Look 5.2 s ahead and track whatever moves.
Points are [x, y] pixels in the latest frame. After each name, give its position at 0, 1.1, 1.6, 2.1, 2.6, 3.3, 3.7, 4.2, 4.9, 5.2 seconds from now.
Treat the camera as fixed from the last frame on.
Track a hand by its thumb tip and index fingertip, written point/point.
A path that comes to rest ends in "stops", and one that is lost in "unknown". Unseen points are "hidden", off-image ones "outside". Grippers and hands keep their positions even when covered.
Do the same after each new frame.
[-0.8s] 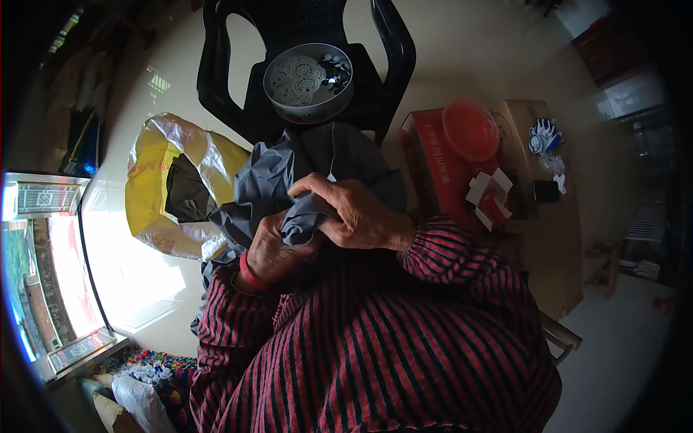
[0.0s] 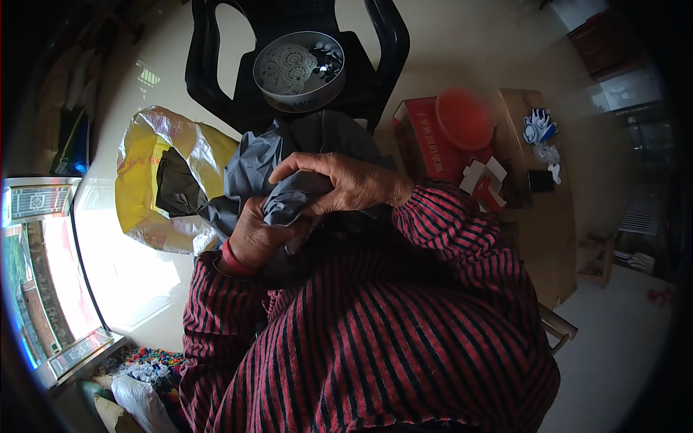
grey umbrella canopy fabric: [292, 173] [296, 174] [290, 168] [299, 181] [295, 169] [281, 139] [283, 138] [301, 145] [330, 156] [305, 171]
white scalloped printed disc: hidden hidden hidden [295, 70] [314, 250] [311, 180] [316, 176] [320, 183] hidden hidden
left hand: [305, 224]/[307, 212] [324, 236]/[330, 220] [309, 243]/[314, 230] [315, 242]/[321, 216] [300, 189]/[308, 168] [285, 150]/[307, 148] [279, 144]/[307, 146] [303, 181]/[310, 165] [301, 192]/[287, 185] [324, 197]/[316, 186]
right hand: [306, 221]/[276, 183] [299, 66]/[302, 66] [309, 63]/[315, 58] [306, 63]/[298, 58] [327, 260]/[325, 254] [314, 172]/[320, 166] [315, 168]/[325, 163] [316, 168]/[327, 161] [358, 203]/[351, 197] [295, 271]/[261, 275]

